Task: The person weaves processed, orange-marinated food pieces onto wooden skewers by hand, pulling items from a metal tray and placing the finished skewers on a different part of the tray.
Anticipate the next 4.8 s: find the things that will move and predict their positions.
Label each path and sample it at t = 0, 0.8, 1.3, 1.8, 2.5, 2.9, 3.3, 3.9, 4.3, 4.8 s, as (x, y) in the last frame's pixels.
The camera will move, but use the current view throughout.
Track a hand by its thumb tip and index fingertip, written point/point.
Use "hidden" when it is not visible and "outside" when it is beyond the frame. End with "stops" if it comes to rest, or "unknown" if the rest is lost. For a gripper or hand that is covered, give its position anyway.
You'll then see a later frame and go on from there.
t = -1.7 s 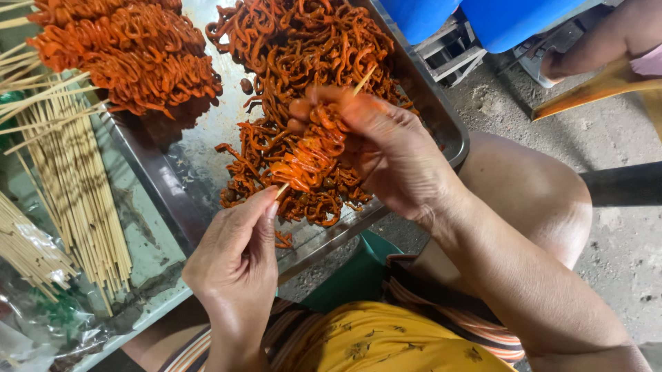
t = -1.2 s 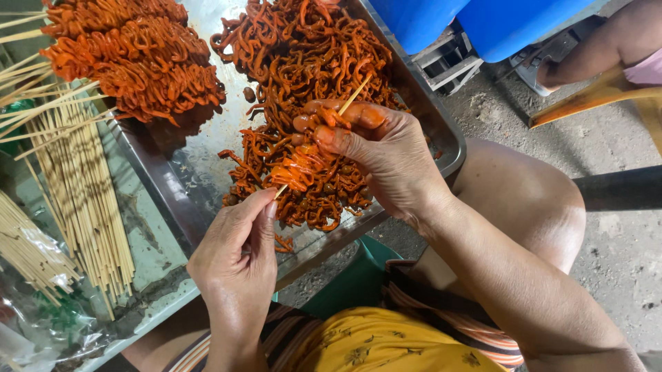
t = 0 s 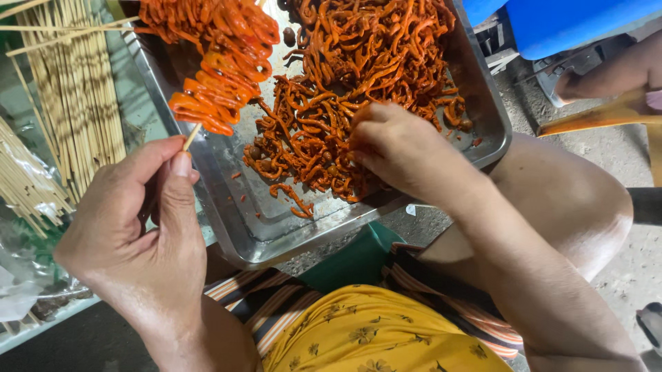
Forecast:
wooden skewer threaded with orange food: (225, 70) (304, 121) (311, 123) (328, 137) (322, 136) (318, 135) (323, 134) (327, 138) (333, 138) (336, 147)
orange marinated food strip: (360, 153) (402, 93) (409, 84) (417, 79) (413, 78) (396, 93) (408, 87) (420, 80) (418, 81) (424, 78)
left hand: (178, 150)/(171, 144) (238, 177)/(232, 161) (247, 182)/(240, 163) (263, 190)/(257, 172) (256, 188)/(253, 168) (253, 187)/(248, 168) (256, 188)/(252, 169) (262, 188)/(256, 173) (265, 191)/(261, 172) (266, 195)/(262, 176)
right hand: (350, 157)/(354, 143) (423, 85)/(416, 68) (440, 78)/(424, 53) (444, 72)/(439, 53) (421, 104)/(421, 54) (420, 104)/(418, 71) (425, 92)/(427, 62) (451, 78)/(438, 55) (446, 72)/(437, 54) (451, 69)/(436, 50)

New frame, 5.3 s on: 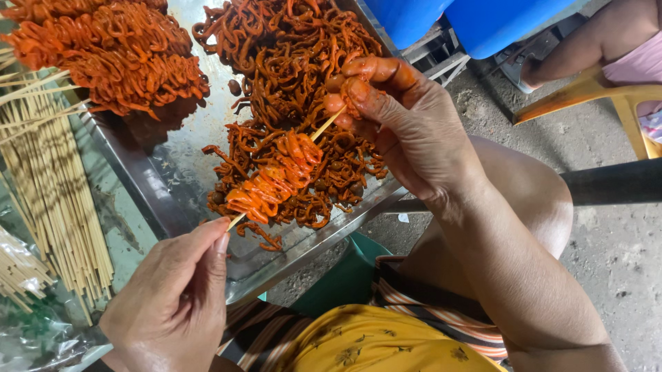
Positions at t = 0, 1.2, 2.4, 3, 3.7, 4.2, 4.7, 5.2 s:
wooden skewer threaded with orange food: (278, 177) (272, 169) (293, 147) (300, 147) (237, 133) (181, 129) (182, 128) (191, 133)
orange marinated food strip: (349, 97) (337, 105) (317, 115) (324, 113) hidden hidden hidden hidden
orange marinated food strip: hidden hidden hidden hidden hidden hidden (343, 130) (327, 138)
left hand: (221, 234)/(214, 219) (216, 226)/(210, 207) (240, 207)/(232, 194) (244, 206)/(239, 194) (187, 208)/(175, 197) (139, 216)/(125, 208) (140, 212)/(126, 207) (147, 214)/(128, 205)
right hand: (368, 89)/(360, 73) (360, 106)/(355, 89) (354, 115)/(338, 108) (369, 95)/(363, 74) (365, 126)/(358, 117) (374, 119)/(370, 111) (350, 129)/(345, 118) (341, 126)/(327, 116)

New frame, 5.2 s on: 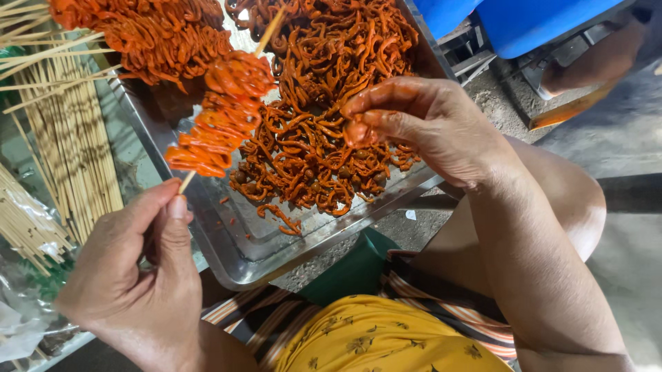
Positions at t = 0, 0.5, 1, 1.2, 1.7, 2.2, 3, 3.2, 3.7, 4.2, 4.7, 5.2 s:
wooden skewer threaded with orange food: (223, 114) (315, 150) (311, 149) (313, 148) (322, 140) (322, 143) (320, 144) (319, 146) (324, 154) (311, 151) (310, 150) (331, 143)
orange marinated food strip: (355, 127) (380, 98) (380, 88) (382, 82) (371, 89) (372, 90) (372, 89) (369, 89) (379, 96) (369, 94) (369, 91) (364, 101)
left hand: (177, 193)/(160, 182) (254, 205)/(246, 191) (250, 207)/(241, 191) (251, 211)/(245, 195) (259, 203)/(252, 188) (264, 201)/(259, 186) (262, 201)/(256, 189) (261, 205)/(256, 191) (261, 208)/(256, 193) (250, 209)/(242, 195) (247, 209)/(242, 194) (268, 202)/(264, 187)
right hand: (371, 115)/(356, 106) (408, 83)/(392, 69) (408, 91)/(401, 68) (405, 90)/(403, 67) (389, 110)/(389, 68) (412, 82)/(389, 76) (410, 89)/(411, 68) (396, 90)/(402, 77) (405, 83)/(378, 59) (405, 89)/(399, 68) (403, 93)/(399, 69) (393, 104)/(395, 94)

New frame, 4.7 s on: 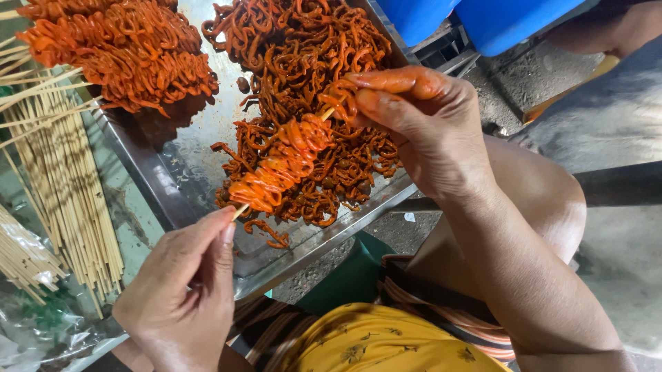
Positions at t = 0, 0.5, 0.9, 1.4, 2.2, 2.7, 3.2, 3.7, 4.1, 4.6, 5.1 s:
wooden skewer threaded with orange food: (284, 162) (306, 153) (314, 146) (295, 137) (199, 122) (200, 135) (213, 148) (214, 144) (228, 143) (214, 145) (214, 146)
left hand: (226, 224)/(219, 209) (247, 216)/(241, 201) (259, 201)/(257, 187) (237, 200)/(233, 191) (162, 199)/(146, 193) (156, 213)/(145, 208) (165, 226)/(155, 217) (173, 222)/(162, 215) (186, 219)/(176, 211) (176, 223)/(166, 214) (176, 227)/(166, 218)
right hand: (373, 100)/(369, 77) (366, 111)/(369, 101) (354, 125)/(349, 85) (349, 119)/(341, 74) (344, 131)/(334, 126) (316, 160)/(308, 145) (324, 146)/(328, 137) (312, 162)/(317, 143) (306, 173)/(295, 137) (333, 151)/(304, 123) (327, 158)/(302, 156)

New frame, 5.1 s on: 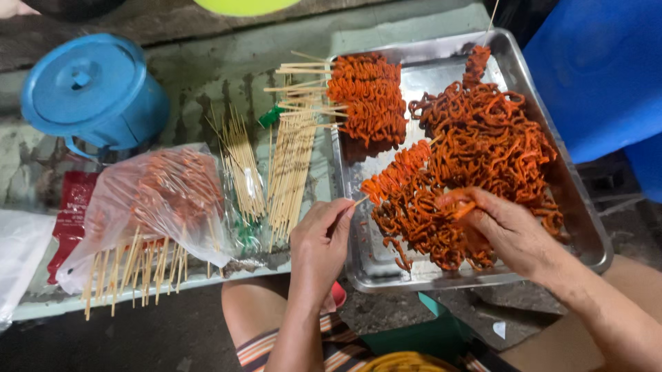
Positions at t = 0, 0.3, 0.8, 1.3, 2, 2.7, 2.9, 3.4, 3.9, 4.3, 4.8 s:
wooden skewer threaded with orange food: (397, 172) (403, 175) (431, 199) (433, 212) (432, 215) (438, 215) (443, 213) (424, 196) (459, 205) (464, 206) (466, 210)
orange marinated food strip: (462, 210) (462, 204) (478, 194) (488, 193) (487, 190) (479, 198) (482, 192) (468, 179) hidden hidden hidden
left hand: (351, 209)/(348, 201) (354, 209)/(352, 203) (373, 225)/(371, 215) (377, 233)/(377, 224) (374, 236)/(376, 226) (378, 243)/(381, 229) (385, 245)/(387, 233) (366, 228)/(367, 220) (404, 240)/(405, 229) (409, 241)/(409, 232) (410, 243)/(409, 235)
right hand: (461, 215)/(440, 206) (472, 202)/(462, 220) (493, 202)/(485, 191) (507, 194)/(492, 186) (505, 193)/(497, 185) (496, 200)/(490, 192) (495, 196)/(489, 187) (478, 213)/(487, 188) (440, 229)/(434, 204) (442, 228)/(435, 207) (463, 222)/(458, 207)

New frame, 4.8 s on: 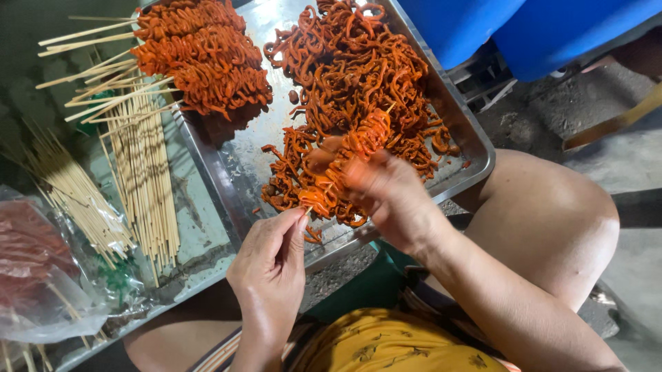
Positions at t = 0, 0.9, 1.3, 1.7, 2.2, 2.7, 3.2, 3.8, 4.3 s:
wooden skewer threaded with orange food: (349, 160) (350, 154) (346, 161) (343, 163) (338, 171) (341, 170) (328, 169) (299, 174) (341, 176)
orange marinated food strip: hidden hidden hidden hidden hidden (392, 120) (372, 137) (352, 138) (392, 140)
left hand: (302, 220)/(296, 211) (301, 220)/(295, 211) (304, 221)/(298, 212) (301, 222)/(295, 213) (299, 224)/(292, 213) (301, 223)/(296, 214) (288, 223)/(282, 214) (256, 230)/(248, 219) (294, 231)/(289, 219)
right hand: (349, 175)/(343, 157) (346, 173)/(339, 159) (374, 137)/(354, 127) (370, 145)/(355, 139) (399, 119)/(350, 120) (394, 123)/(375, 112) (381, 135)/(358, 147) (381, 153)/(377, 141) (413, 123)/(404, 112)

